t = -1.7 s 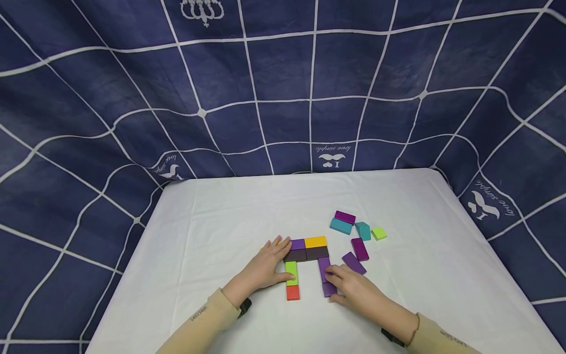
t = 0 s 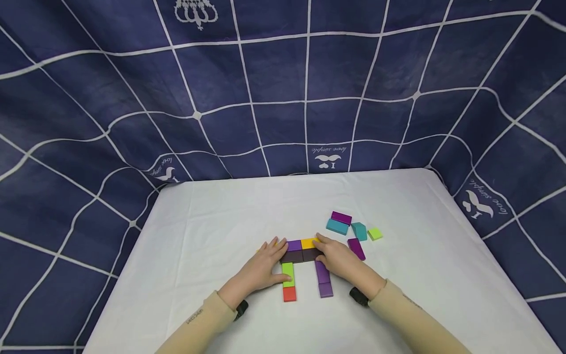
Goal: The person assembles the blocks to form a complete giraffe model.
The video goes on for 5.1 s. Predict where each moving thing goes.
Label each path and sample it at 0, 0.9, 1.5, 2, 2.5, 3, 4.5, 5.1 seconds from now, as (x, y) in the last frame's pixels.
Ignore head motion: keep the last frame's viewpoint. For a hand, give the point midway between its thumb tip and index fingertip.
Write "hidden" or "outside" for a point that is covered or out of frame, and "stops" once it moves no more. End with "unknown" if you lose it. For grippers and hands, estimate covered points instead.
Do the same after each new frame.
teal rectangular block: (337, 226) (337, 226) (334, 227) (335, 229) (340, 227) (331, 240) (329, 246) (329, 246)
right hand: (312, 254) (312, 256) (328, 231) (335, 230) (337, 231) (327, 245) (333, 241) (328, 250)

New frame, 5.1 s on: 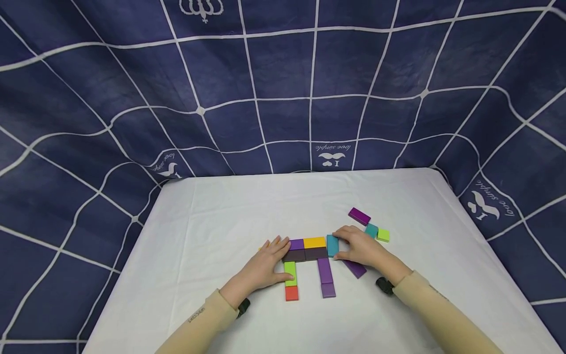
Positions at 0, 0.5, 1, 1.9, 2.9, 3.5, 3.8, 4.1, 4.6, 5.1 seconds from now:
purple rectangular block: (356, 267) (356, 267) (353, 265) (339, 233) (328, 220) stops
right hand: (332, 249) (332, 250) (351, 268) (335, 236) (321, 231) (324, 230) (321, 238) (322, 241) (325, 240) (328, 247)

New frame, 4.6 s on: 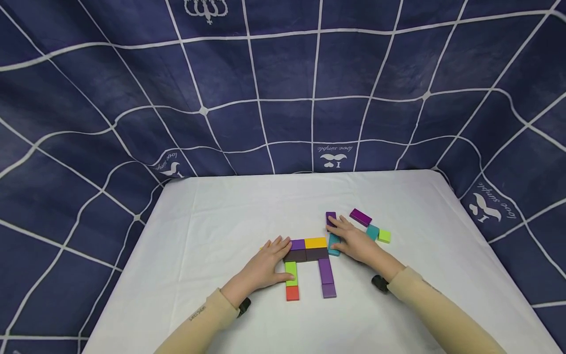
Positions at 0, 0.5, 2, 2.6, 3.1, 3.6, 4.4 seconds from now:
right hand: (326, 240) (330, 248) (330, 251) (330, 253) (333, 219) (330, 220) (331, 226)

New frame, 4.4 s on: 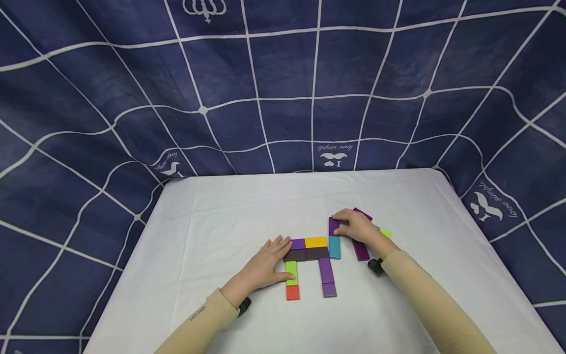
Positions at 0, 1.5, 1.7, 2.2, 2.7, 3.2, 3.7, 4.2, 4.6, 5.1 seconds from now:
magenta rectangular block: (361, 250) (353, 229) (344, 205) (336, 204) (334, 206) stops
magenta rectangular block: (363, 213) (363, 213) hidden hidden hidden hidden hidden (360, 216) (359, 213) (354, 206)
right hand: (331, 226) (350, 232) (341, 207) (334, 204) (332, 205) (331, 209) (333, 205) (361, 209) (359, 216) (350, 208)

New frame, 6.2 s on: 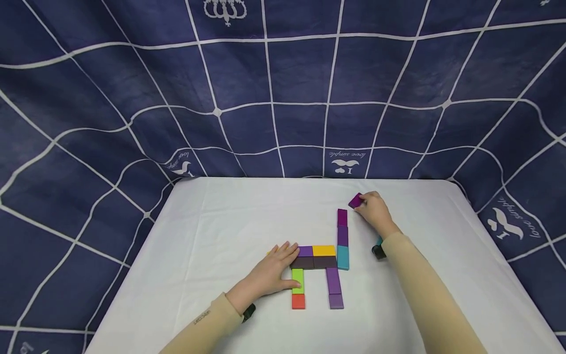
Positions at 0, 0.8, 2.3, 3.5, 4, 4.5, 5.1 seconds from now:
magenta rectangular block: (356, 201) (345, 200) stops
small lime green square block: (396, 247) (396, 247) (396, 247) (394, 219) (363, 200) (358, 199) (348, 189)
right hand: (358, 203) (350, 207) (359, 211) (391, 223) (363, 201) (363, 201) (353, 197)

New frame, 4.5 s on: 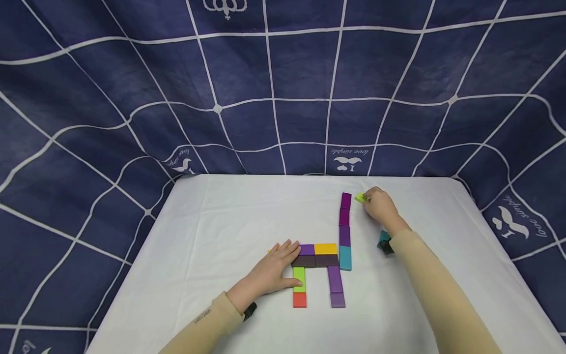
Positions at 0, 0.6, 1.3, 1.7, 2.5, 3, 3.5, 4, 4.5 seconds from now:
small lime green square block: (361, 198) (350, 187) stops
teal pointed block: (384, 237) (384, 237) (384, 237) (384, 237) (384, 237) (388, 240) (371, 223) (375, 212) (371, 200)
right hand: (365, 200) (355, 195) (351, 194) (351, 194) (375, 217) (386, 239) (373, 220) (378, 211) (372, 200)

